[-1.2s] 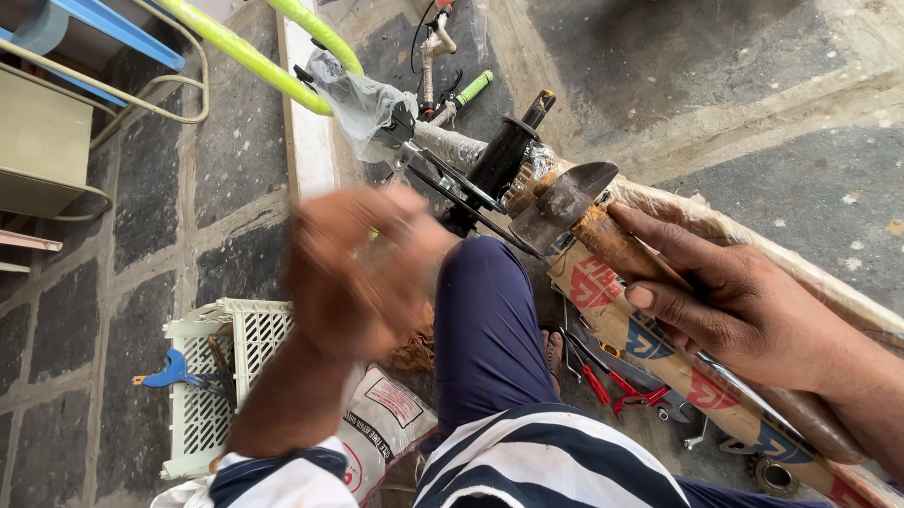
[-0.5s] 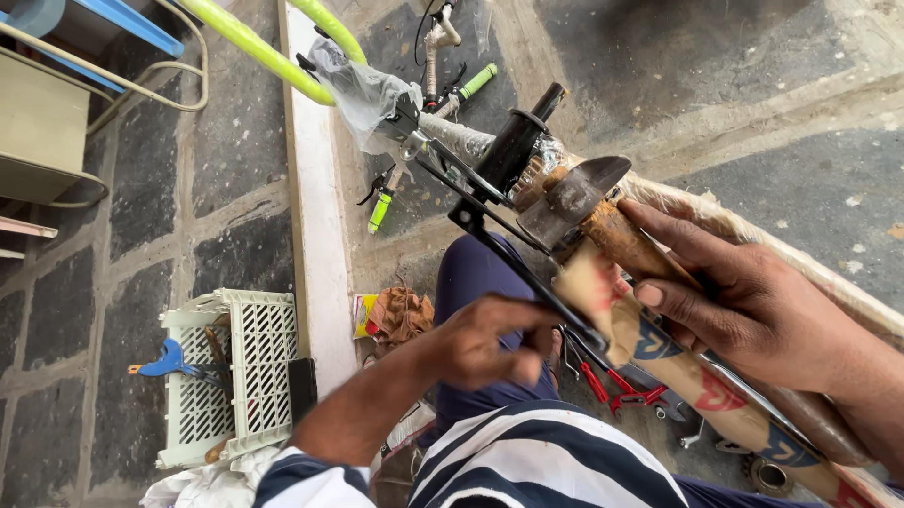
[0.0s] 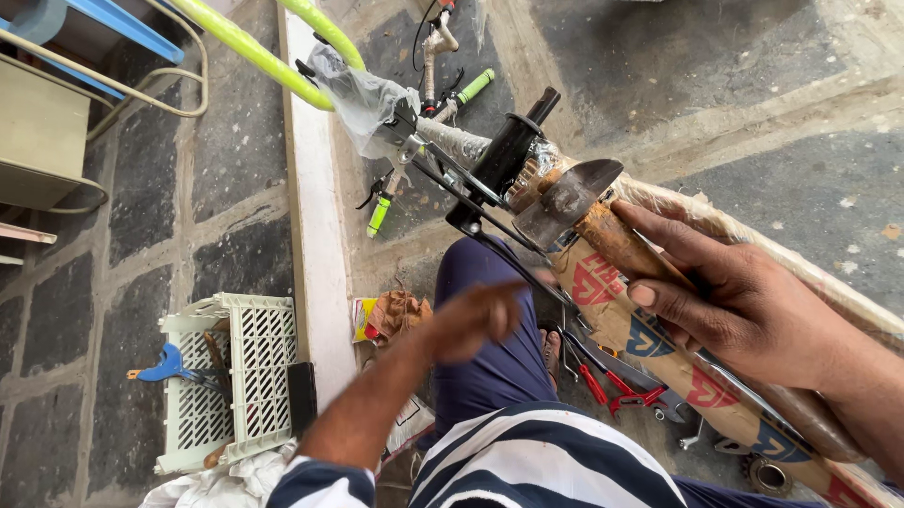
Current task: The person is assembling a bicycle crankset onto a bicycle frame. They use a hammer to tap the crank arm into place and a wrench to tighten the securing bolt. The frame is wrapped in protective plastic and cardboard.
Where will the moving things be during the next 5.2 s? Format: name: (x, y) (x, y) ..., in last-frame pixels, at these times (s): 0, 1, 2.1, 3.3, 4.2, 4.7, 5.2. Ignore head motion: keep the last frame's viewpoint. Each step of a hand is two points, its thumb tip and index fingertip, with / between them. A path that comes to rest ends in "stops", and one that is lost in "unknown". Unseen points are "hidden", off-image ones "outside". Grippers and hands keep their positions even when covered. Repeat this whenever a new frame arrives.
wooden-handled hammer: (671, 286) (660, 440) (621, 428) stops
black crank arm with chainring: (475, 214) (494, 198) (531, 153) (531, 153) (520, 137) (499, 159) (508, 165)
left hand: (499, 324)/(535, 282) (510, 247)/(503, 241) (503, 251)/(524, 229) (655, 337)/(648, 324) (448, 135)/(462, 121) (464, 129)/(455, 117) (457, 139)/(453, 124)
right hand: (639, 302)/(622, 207) (652, 475)/(658, 388) (739, 329)/(764, 303) (740, 331)/(830, 300) (625, 30)/outside (631, 68)/(621, 35) (637, 59)/(626, 39)

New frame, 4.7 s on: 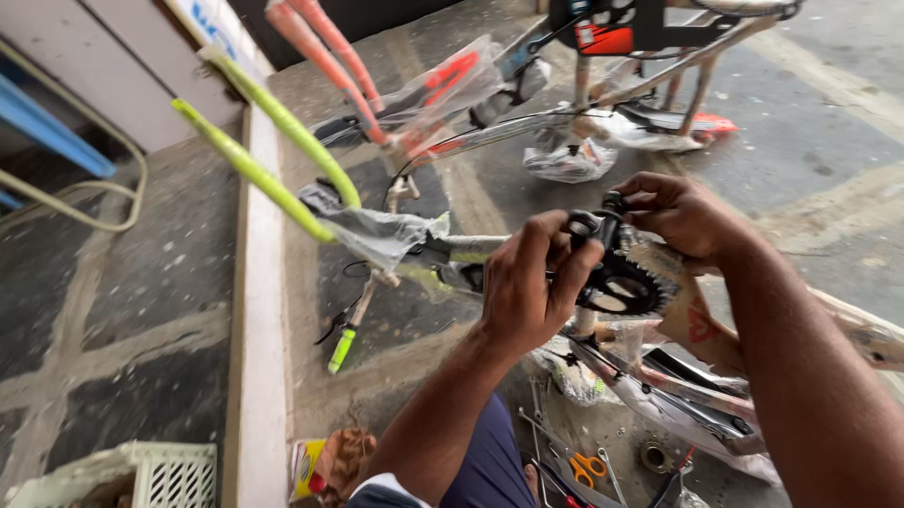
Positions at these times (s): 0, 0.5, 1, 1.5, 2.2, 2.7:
black crank arm with chainring: (610, 275) (597, 281) (583, 264) stops
left hand: (590, 248)/(567, 238) (561, 256)/(549, 244) (495, 369)/(489, 361) (536, 374)/(531, 362) (583, 381)/(583, 377) (365, 372)/(352, 388)
right hand: (626, 220)/(614, 197) (632, 215)/(623, 201) (679, 268)/(662, 215) (659, 371)/(660, 310) (582, 462)/(575, 420) (593, 495)/(589, 469)

